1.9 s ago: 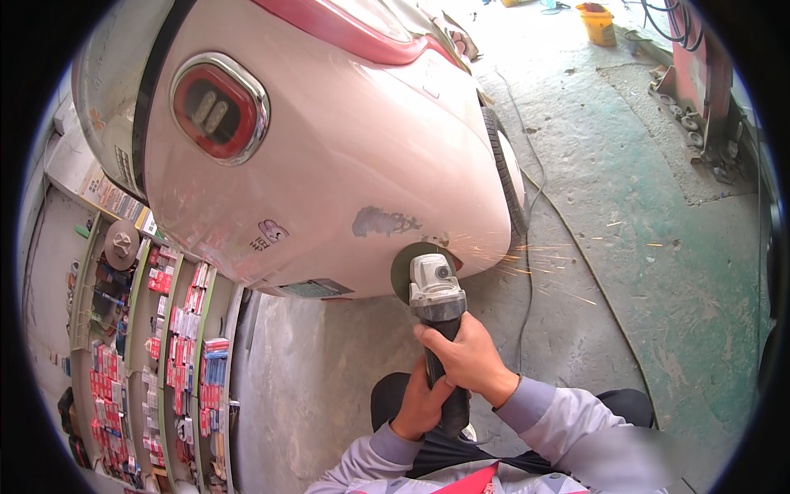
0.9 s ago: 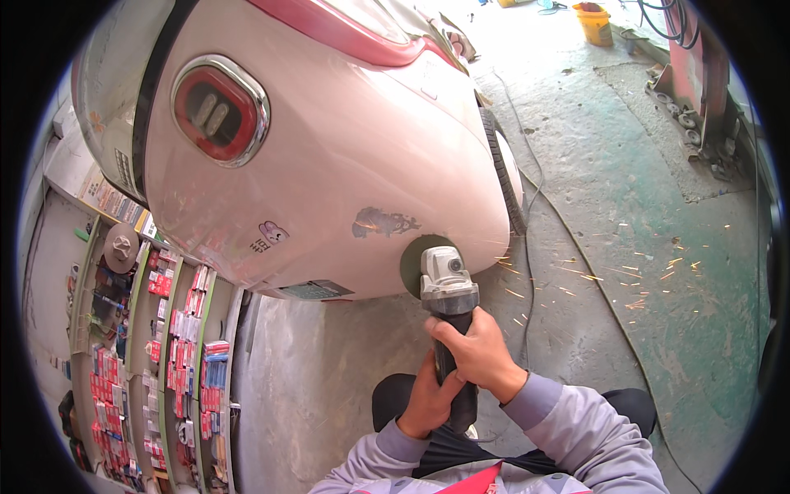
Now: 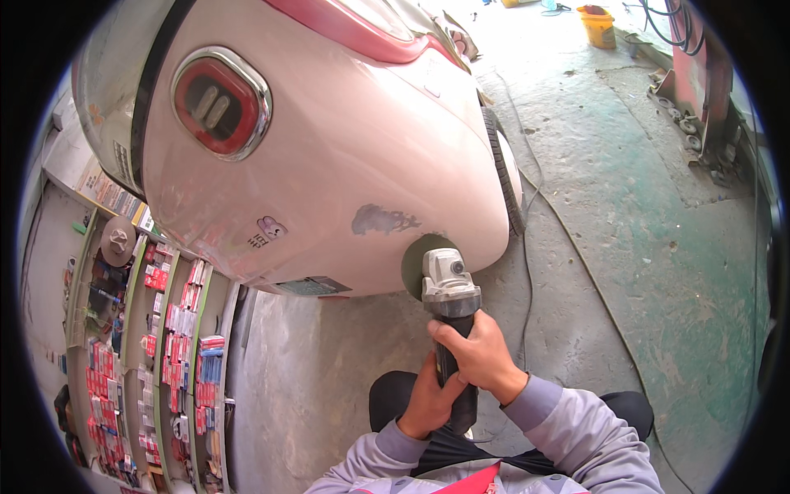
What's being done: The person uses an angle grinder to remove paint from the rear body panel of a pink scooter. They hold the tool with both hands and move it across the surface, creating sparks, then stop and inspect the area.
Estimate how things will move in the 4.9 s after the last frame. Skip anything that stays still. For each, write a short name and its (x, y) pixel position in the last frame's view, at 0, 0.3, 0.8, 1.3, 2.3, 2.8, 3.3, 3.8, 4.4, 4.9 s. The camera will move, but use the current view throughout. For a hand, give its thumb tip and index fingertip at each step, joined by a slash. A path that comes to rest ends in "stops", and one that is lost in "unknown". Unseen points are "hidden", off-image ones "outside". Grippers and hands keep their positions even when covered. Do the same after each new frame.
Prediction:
angle grinder: (453, 310) (438, 322) (445, 310) (437, 313) (439, 310) (436, 314) (442, 311) (440, 305) (433, 304) (431, 304)
right hand: (432, 326)/(443, 325) (418, 339)/(433, 332) (425, 327)/(441, 322) (416, 326)/(439, 315) (419, 332)/(448, 325) (417, 334)/(444, 328) (419, 329)/(445, 322) (419, 325)/(439, 320) stops

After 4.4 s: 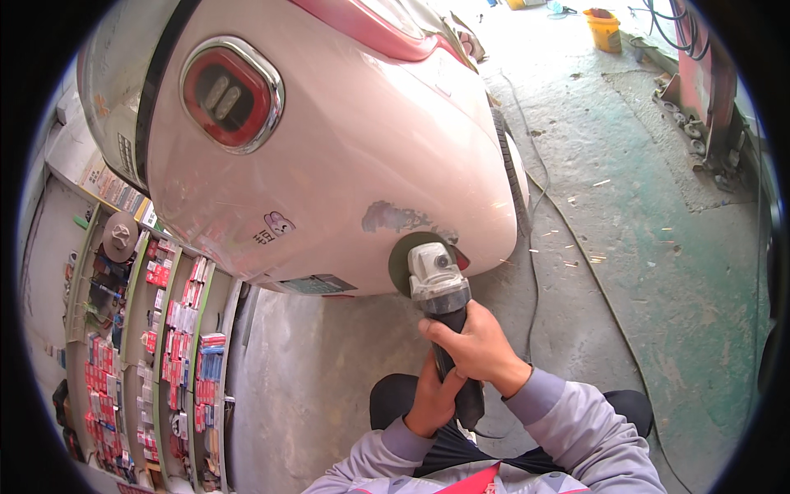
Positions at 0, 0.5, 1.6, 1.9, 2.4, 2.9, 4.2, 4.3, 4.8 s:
angle grinder: (442, 304) (440, 304) (438, 300) (434, 307) (418, 309) (415, 309) stops
left hand: (462, 364)/(462, 342) (463, 363)/(462, 340) (456, 363)/(455, 344) (455, 372)/(450, 348) (430, 373)/(413, 334) (426, 374)/(405, 331) (423, 375)/(399, 338) stops
right hand: (424, 324)/(442, 316) (422, 324)/(441, 316) (420, 322)/(433, 315) (417, 331)/(431, 320) (399, 333)/(400, 315) (397, 329)/(397, 311) (400, 328)/(396, 326) stops

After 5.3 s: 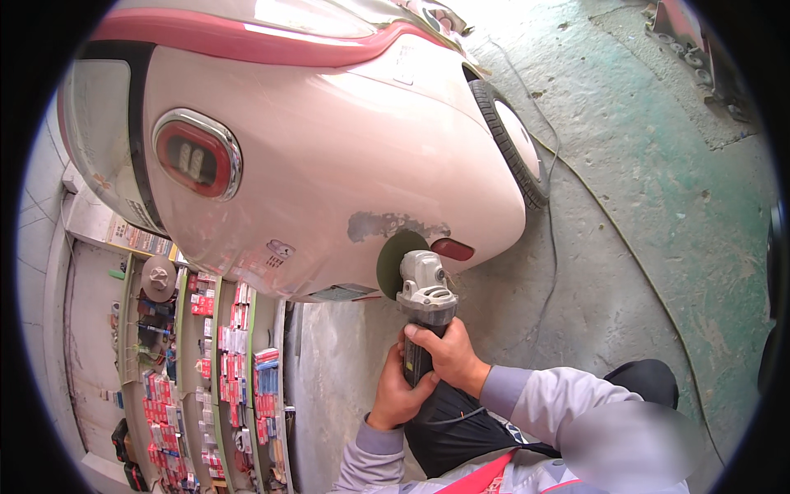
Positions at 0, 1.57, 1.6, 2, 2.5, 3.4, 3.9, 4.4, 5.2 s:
angle grinder: (427, 314) (421, 300) (422, 300) (418, 304) (416, 295) (411, 303) (420, 303) (434, 294) (437, 294)
left hand: (438, 375)/(413, 338) (439, 366)/(419, 331) (440, 364)/(419, 329) (441, 365)/(418, 325) (440, 362)/(419, 321) (439, 365)/(418, 327) (444, 362)/(433, 329) (451, 359)/(438, 326) (453, 359)/(441, 325)
right hand: (409, 332)/(406, 331) (401, 325)/(404, 317) (401, 324)/(404, 316) (398, 327)/(403, 313) (396, 322)/(400, 303) (392, 328)/(401, 308) (399, 324)/(410, 308) (407, 318)/(418, 305) (411, 316)/(422, 310)

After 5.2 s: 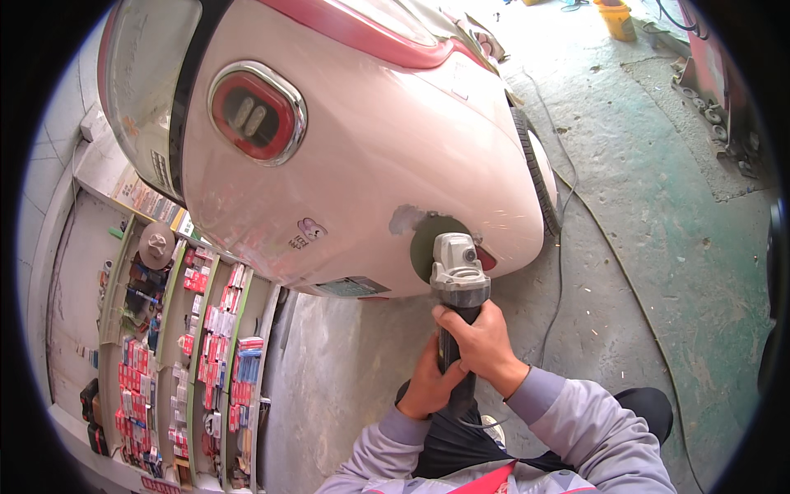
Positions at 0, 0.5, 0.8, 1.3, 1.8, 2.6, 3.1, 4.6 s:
angle grinder: (460, 296) (459, 298) (454, 300) (489, 300) (495, 293) (491, 292) (493, 296) (474, 295)
left hand: (467, 361)/(456, 329) (468, 361)/(460, 331) (465, 360)/(462, 334) (502, 366)/(507, 337) (508, 361)/(508, 328) (508, 358)/(506, 328) (512, 362)/(509, 331) (498, 362)/(492, 331)
right hand: (438, 312)/(445, 310) (437, 311)/(446, 306) (433, 315)/(447, 307) (467, 322)/(482, 308) (472, 315)/(485, 309) (468, 311)/(484, 310) (470, 315)/(484, 313) (452, 317)/(466, 314)

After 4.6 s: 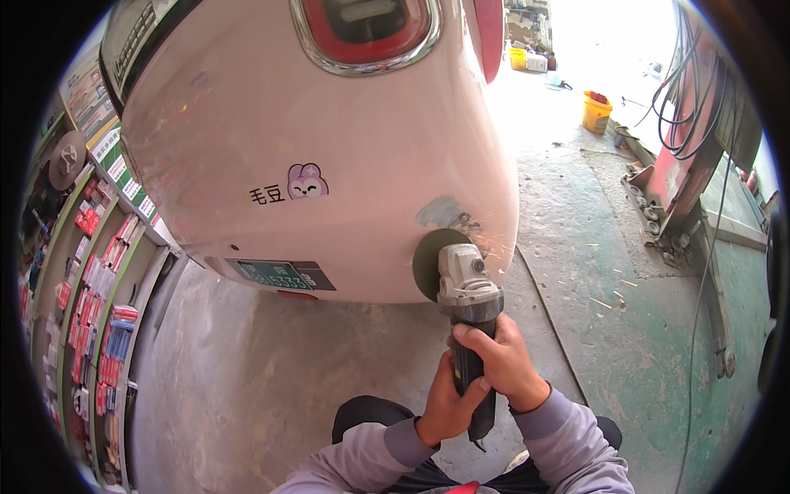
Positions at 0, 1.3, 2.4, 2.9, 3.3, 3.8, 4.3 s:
angle grinder: (470, 310) (469, 311) (454, 296) (461, 286) (444, 301) (440, 301) (445, 298)
left hand: (487, 379)/(472, 350) (482, 376)/(470, 339) (471, 367)/(452, 321) (474, 358)/(456, 314) (463, 365)/(443, 324) stops
right hand: (457, 328)/(459, 328) (451, 328)/(458, 323) (437, 318)/(441, 305) (444, 307)/(444, 296) (427, 323)/(429, 308) (423, 323)/(425, 309) (428, 320)/(429, 306)

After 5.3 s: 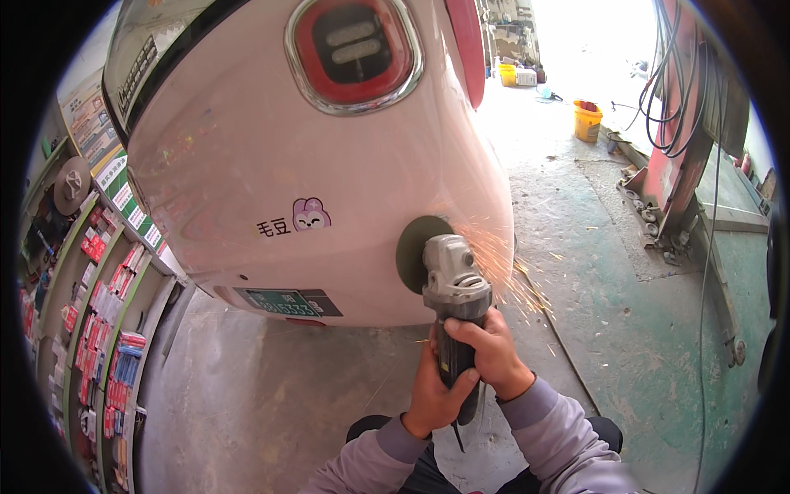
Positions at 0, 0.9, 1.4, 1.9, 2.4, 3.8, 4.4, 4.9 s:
angle grinder: (457, 308) (470, 329) (536, 370) (534, 371) (536, 372) (532, 367) (507, 344) (501, 339)
left hand: (473, 374)/(443, 328) (484, 391)/(465, 358) (525, 427)/(515, 393) (528, 425)/(520, 397) (535, 423)/(524, 400) (532, 426)/(517, 397) (521, 409)/(500, 372) (517, 406)/(493, 367)
right hand: (445, 328)/(438, 317) (460, 347)/(455, 340) (520, 380)/(516, 375) (524, 378)/(518, 380) (527, 375)/(520, 381) (524, 372)/(515, 379) (491, 361)/(490, 358) (483, 357)/(484, 354)

